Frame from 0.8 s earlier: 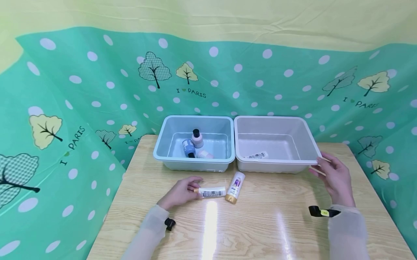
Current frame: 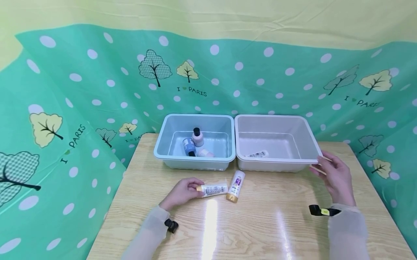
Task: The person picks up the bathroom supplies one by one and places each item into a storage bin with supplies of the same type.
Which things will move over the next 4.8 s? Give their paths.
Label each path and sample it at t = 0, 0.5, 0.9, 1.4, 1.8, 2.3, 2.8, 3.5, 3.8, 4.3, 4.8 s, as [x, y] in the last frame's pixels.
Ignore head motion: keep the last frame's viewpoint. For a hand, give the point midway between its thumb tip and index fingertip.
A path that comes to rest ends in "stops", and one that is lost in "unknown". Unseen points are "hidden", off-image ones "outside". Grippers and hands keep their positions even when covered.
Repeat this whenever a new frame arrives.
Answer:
white tube with gold cap: [212, 189] [219, 185] [234, 172] [257, 137] [271, 120] [277, 127] [278, 144] stops
left hand: [201, 191] [206, 185] [220, 171] [243, 136] [262, 116] [272, 122] [274, 123] [256, 156] [241, 174] [235, 181] [238, 185]

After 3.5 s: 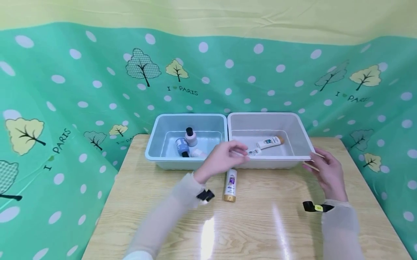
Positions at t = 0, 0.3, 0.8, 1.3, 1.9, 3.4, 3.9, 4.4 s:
white bottle with purple label and gold cap: [231, 185] [231, 185] [230, 186] [231, 185] [231, 187] [249, 169] [253, 130] [260, 114]
left hand: [248, 155] [234, 174] [229, 181] [233, 184] [232, 189] [249, 167] [254, 128] [260, 112]

